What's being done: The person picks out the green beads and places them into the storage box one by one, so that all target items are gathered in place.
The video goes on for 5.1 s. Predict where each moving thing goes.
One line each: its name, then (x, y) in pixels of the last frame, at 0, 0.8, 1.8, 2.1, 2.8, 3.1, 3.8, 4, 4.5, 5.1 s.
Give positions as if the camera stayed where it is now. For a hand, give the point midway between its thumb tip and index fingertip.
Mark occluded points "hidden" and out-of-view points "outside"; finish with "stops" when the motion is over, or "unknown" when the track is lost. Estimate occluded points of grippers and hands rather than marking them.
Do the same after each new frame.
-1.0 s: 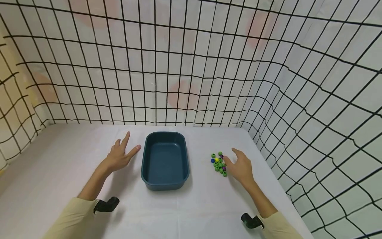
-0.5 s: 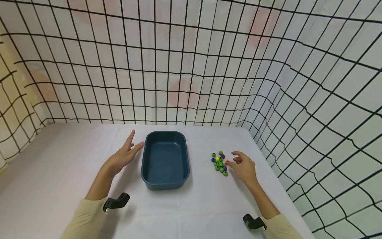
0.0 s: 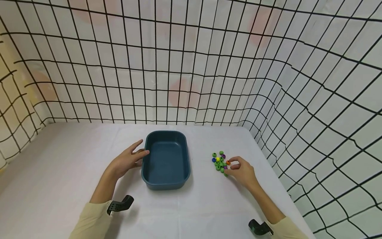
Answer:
green bead: (226, 174) (225, 174) (219, 163) (212, 157) (196, 146) (188, 142) (178, 140) stops
right hand: (229, 165) (228, 171) (221, 161) (214, 157) (197, 146) (189, 141) (179, 139) stops

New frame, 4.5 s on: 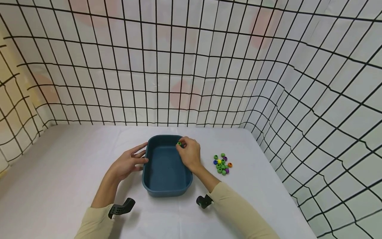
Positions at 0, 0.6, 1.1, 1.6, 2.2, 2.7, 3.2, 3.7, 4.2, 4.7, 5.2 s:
green bead: (180, 143) (179, 144) hidden hidden hidden (181, 156) stops
right hand: (180, 143) (180, 144) (180, 144) (180, 143) (180, 143) (185, 142) (197, 148) (211, 156) (220, 163) (225, 168) (226, 172)

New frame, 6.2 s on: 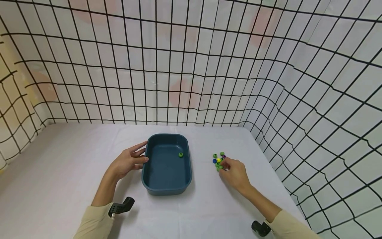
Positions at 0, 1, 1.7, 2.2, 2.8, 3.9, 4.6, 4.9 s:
green bead: (220, 168) (205, 153) (189, 147) (179, 146) (177, 143) (177, 145) stops
right hand: (223, 168) (206, 154) (191, 147) (180, 146) stops

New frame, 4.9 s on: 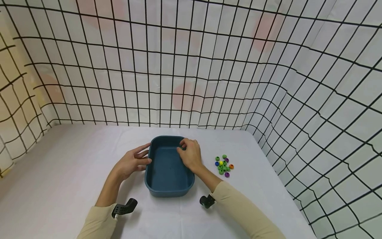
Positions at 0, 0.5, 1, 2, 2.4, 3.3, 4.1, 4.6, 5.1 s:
green bead: (221, 172) (221, 172) (221, 172) (221, 172) (221, 172) (222, 172) (220, 167) (208, 156) (195, 149)
right hand: (181, 146) (187, 144) (201, 149) (222, 163) (223, 169) (224, 172) (223, 167) (210, 156) (196, 150)

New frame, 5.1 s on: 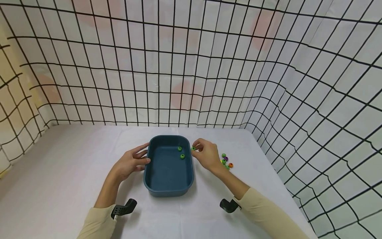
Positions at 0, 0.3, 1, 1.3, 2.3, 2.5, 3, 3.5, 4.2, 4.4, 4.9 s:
green bead: (193, 149) (186, 147) (178, 145) (179, 144) (176, 155) stops
right hand: (195, 149) (187, 148) (180, 144) (180, 145) (180, 145) (180, 145) (184, 144) (199, 148) (217, 157) (221, 159) (225, 166)

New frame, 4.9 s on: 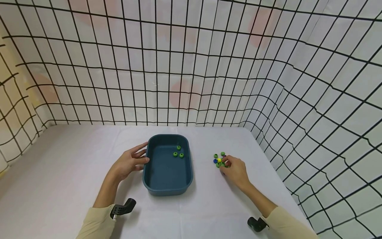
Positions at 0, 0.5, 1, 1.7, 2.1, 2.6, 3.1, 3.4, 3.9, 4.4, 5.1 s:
green bead: hidden (223, 167) (223, 166) (217, 155) (207, 149) (195, 145) (185, 144) (181, 146) (179, 148) (178, 149) (180, 152)
right hand: (224, 165) (224, 167) (224, 167) (219, 154) (209, 149) (197, 145) (186, 144) (183, 145) (181, 148) (180, 149) (179, 151)

